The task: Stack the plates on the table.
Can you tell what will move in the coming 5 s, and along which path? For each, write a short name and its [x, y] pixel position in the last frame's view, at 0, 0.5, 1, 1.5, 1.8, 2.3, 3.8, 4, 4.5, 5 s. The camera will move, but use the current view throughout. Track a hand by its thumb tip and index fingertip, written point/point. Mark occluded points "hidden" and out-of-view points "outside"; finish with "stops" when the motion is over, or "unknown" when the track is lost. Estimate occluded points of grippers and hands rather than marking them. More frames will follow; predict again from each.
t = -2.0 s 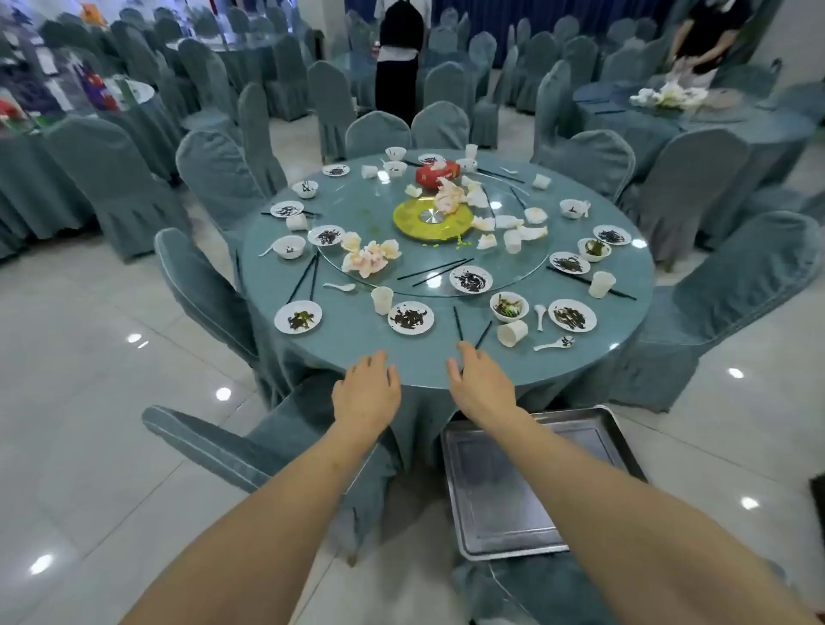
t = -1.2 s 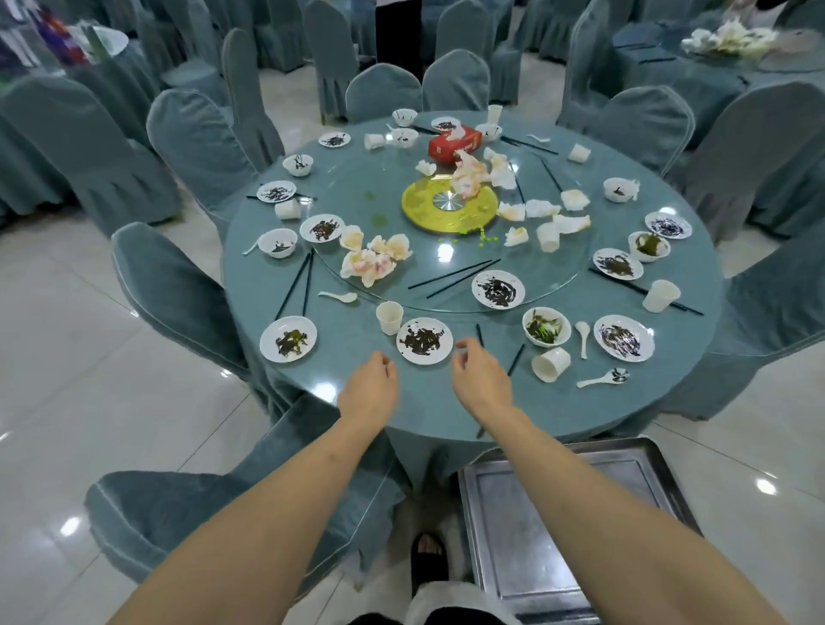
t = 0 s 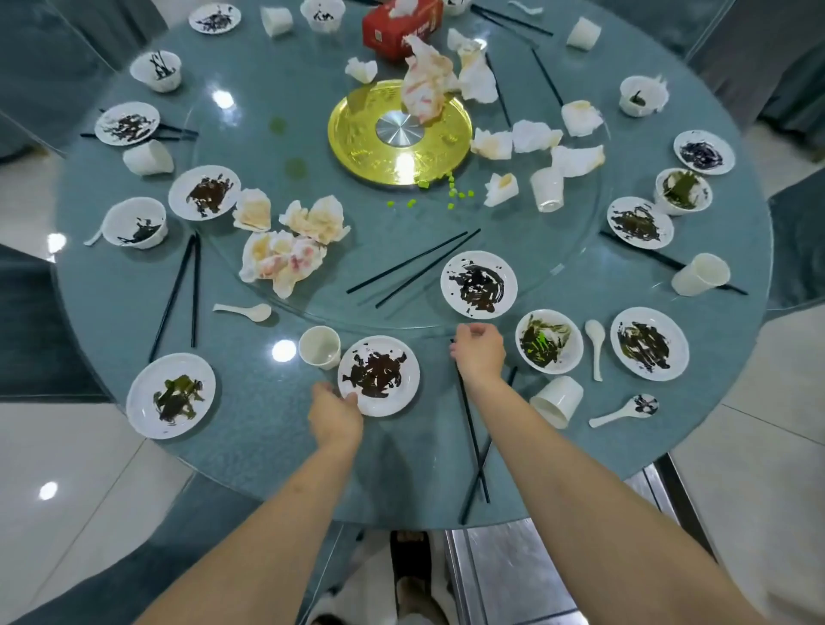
small white plate with dark sauce: [379, 375] [378, 378] [377, 383] [345, 377] [312, 388] hidden hidden hidden hidden hidden
small white plate with black sauce: [478, 285] [479, 284] [466, 291] [386, 327] [335, 360] [219, 420] outside outside outside outside
small white plate with green scraps: [170, 396] [170, 396] [170, 396] [170, 396] [170, 396] [170, 396] [170, 396] [170, 396] [170, 396] [192, 389]
left hand: [351, 395]/[333, 391] [347, 400]/[352, 395] [344, 401]/[346, 393] [307, 397]/[312, 383] [272, 404]/[277, 390] [146, 469]/[151, 450] outside outside outside outside
right hand: [459, 328]/[460, 332] [478, 318]/[469, 324] [471, 339]/[461, 335] [426, 360]/[421, 366] [387, 361]/[378, 369] [284, 410]/[269, 400] outside outside [146, 452]/[140, 460] [172, 429]/[170, 441]

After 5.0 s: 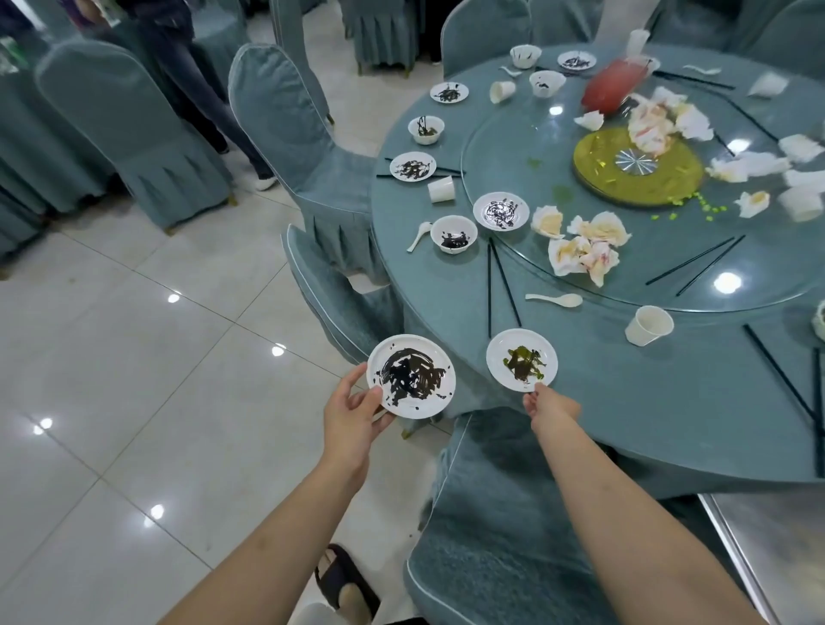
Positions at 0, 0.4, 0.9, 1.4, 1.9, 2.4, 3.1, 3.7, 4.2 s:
small white plate with black sauce: [411, 376] [410, 361] [379, 324] hidden hidden hidden hidden hidden hidden
small white plate with green scraps: [522, 360] [519, 356] [465, 307] [358, 286] [338, 269] [378, 232] [422, 215] [408, 207] [396, 196]
small white plate with brown sauce: [500, 211] [500, 211] [500, 211] [500, 211] [500, 211] [500, 211] [500, 211] [499, 208] [475, 174]
left hand: [378, 389]/[368, 365] [378, 375]/[370, 353] [349, 331]/[345, 311] [282, 284]/[281, 260] [270, 266]/[273, 243] [330, 218]/[329, 201] [394, 204]/[389, 192] [381, 196]/[376, 183] [363, 187]/[361, 175]
right hand: [532, 386]/[537, 394] [537, 384]/[539, 386] [484, 331]/[482, 333] [371, 293]/[370, 294] [356, 277]/[361, 270] [397, 235]/[403, 228] [497, 234]/[496, 228] [505, 228]/[506, 226] [482, 194]/[483, 191]

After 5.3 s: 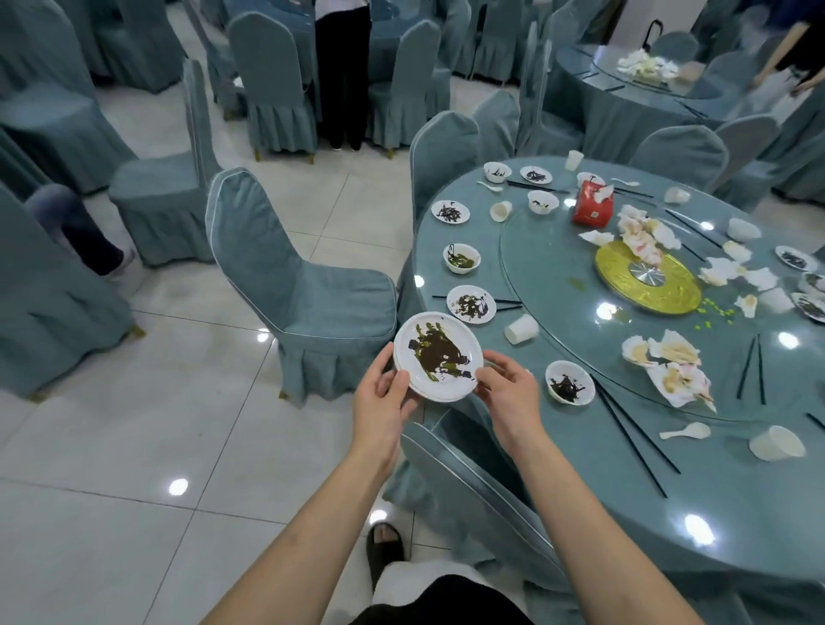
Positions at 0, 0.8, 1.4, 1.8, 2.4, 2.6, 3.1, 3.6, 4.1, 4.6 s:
small white plate with brown sauce: [438, 356] [351, 269] [391, 252] [400, 225] [405, 230] [413, 232] [424, 232] [435, 230] [432, 218] hidden
small white plate with sauce streaks: [470, 304] [470, 304] [470, 304] [470, 304] [471, 303] [472, 305] [474, 307] [490, 271] [449, 243] [396, 218]
left hand: [407, 373]/[396, 345] [321, 270]/[313, 252] [365, 245]/[364, 233] [373, 214]/[376, 203] [383, 221]/[386, 214] [392, 222]/[395, 215] [404, 223]/[408, 215] [415, 222]/[418, 213] [418, 214]/[421, 204] [369, 202]/[370, 193]
right hand: [476, 375]/[477, 355] [384, 277]/[385, 269] [418, 267]/[420, 260] [421, 244]/[424, 237] [459, 314]/[460, 311] [464, 315]/[464, 315] [469, 313]/[471, 315] [493, 278]/[493, 275] [467, 239]/[465, 237] [416, 213]/[419, 209]

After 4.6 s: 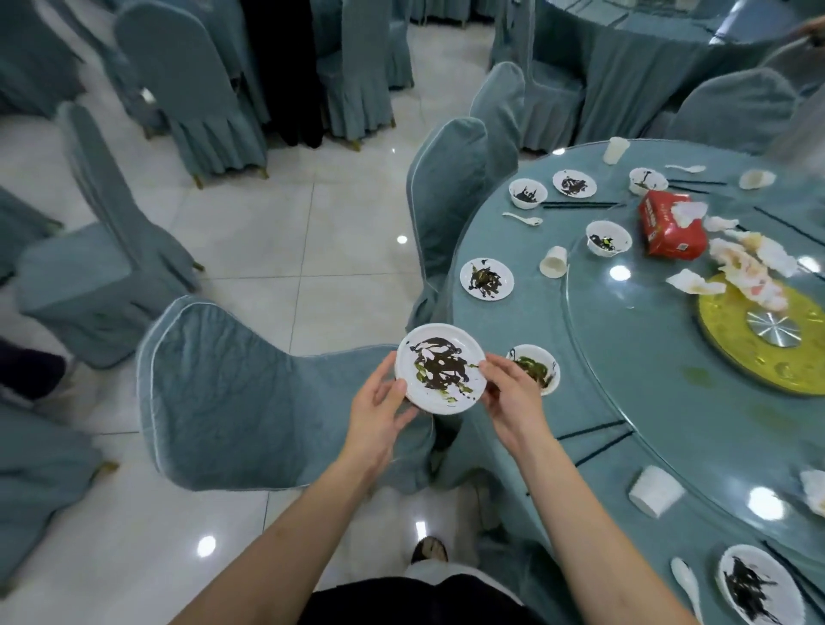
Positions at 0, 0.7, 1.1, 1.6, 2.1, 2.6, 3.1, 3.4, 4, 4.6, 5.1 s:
small white plate with sauce streaks: [441, 369] [191, 379] [96, 372] [107, 264] [151, 217] [155, 152] [224, 124] [277, 106] [364, 104] [402, 118] [447, 148]
left hand: [405, 383]/[399, 357] [122, 406]/[122, 377] [18, 398]/[19, 368] [35, 268]/[41, 243] [94, 212]/[105, 194] [106, 139]/[120, 125] [187, 103]/[197, 93] [242, 85]/[254, 77] [343, 79]/[356, 74] [392, 99]/[406, 94] [440, 129]/[454, 126]
right hand: [477, 369]/[480, 360] [228, 374]/[235, 365] [133, 366]/[136, 357] [144, 268]/[147, 262] [174, 221]/[178, 216] [162, 155]/[166, 150] [232, 127]/[239, 124] [286, 109]/[292, 108] [369, 113]/[375, 113] [401, 134]/[407, 131] [453, 193]/[458, 193]

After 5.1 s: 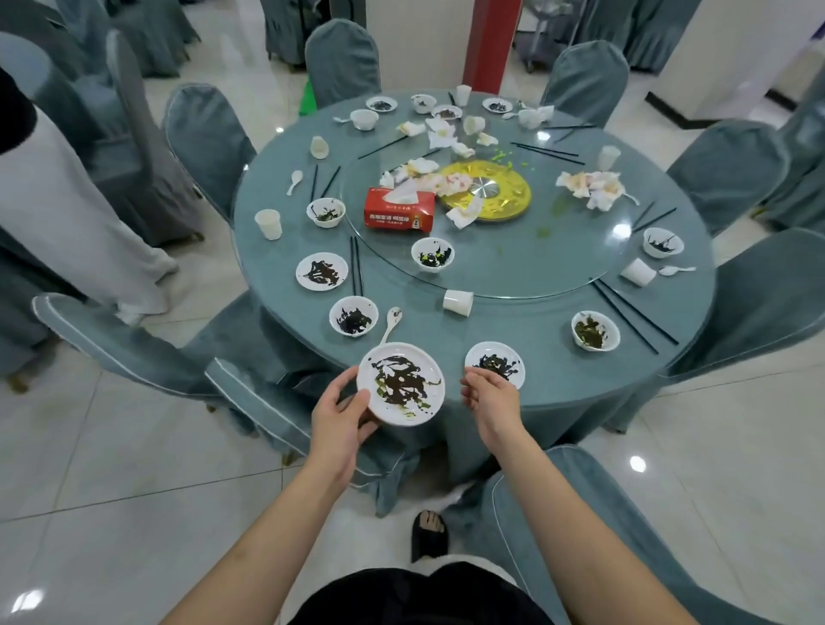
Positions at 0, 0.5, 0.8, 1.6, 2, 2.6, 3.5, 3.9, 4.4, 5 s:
small white plate with sauce streaks: [401, 384] [432, 343] [432, 342] [423, 332] [411, 325] hidden hidden hidden hidden hidden
small white plate with dark scraps: [495, 366] [493, 367] [492, 371] [472, 324] [419, 332] [309, 346] [217, 315] [198, 264] [190, 252] [185, 252]
left hand: [367, 393]/[362, 370] [405, 352]/[397, 334] [408, 351]/[399, 334] [400, 340]/[390, 323] [391, 334]/[384, 314] [264, 356]/[262, 334] [165, 319]/[157, 301] [157, 262]/[153, 248] [150, 248]/[148, 235] [146, 248]/[144, 236]
right hand: [467, 380]/[463, 374] [519, 372]/[520, 372] [519, 376]/[522, 377] [500, 329]/[499, 323] [451, 325]/[447, 322] [343, 333]/[343, 330] [252, 303]/[252, 300] [262, 268]/[263, 271] [303, 281]/[304, 288] [302, 288]/[305, 289]

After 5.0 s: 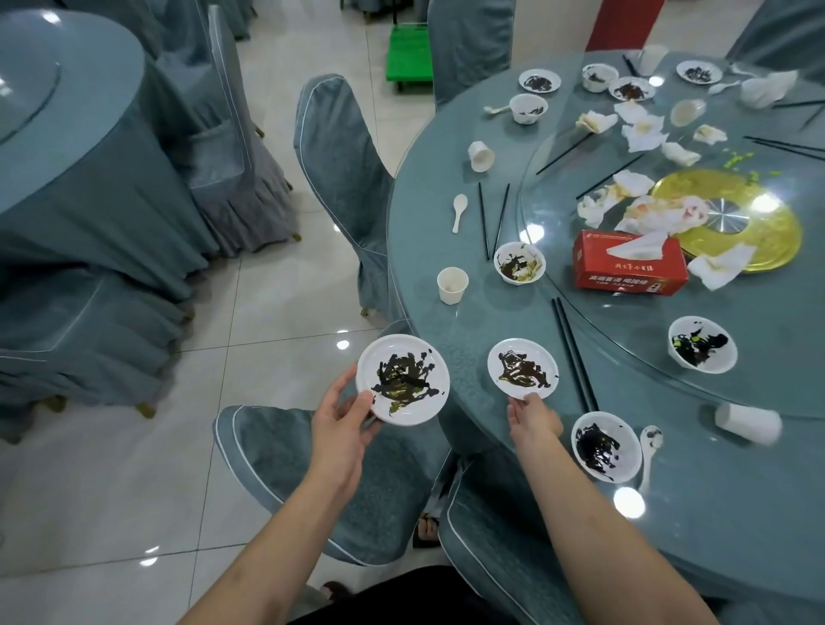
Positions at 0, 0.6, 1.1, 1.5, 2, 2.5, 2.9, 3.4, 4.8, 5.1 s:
small white plate with dark scraps: [402, 379] [333, 384] [189, 396] hidden hidden hidden hidden hidden hidden hidden
small white plate with brown sauce: [522, 369] [433, 350] [267, 375] [174, 341] [134, 225] [182, 161] [203, 99] [247, 55] outside outside
left hand: [370, 396]/[360, 369] [297, 398]/[291, 371] [160, 405]/[163, 375] [92, 364]/[96, 338] [69, 223]/[69, 205] [126, 147]/[127, 130] [152, 80]/[158, 68] [206, 34]/[212, 24] outside outside
right hand: [524, 399]/[524, 396] [453, 384]/[451, 382] [282, 387]/[276, 384] [196, 342]/[199, 333] [161, 224]/[164, 218] [204, 163]/[209, 159] [216, 99]/[221, 92] [253, 51]/[257, 44] outside outside

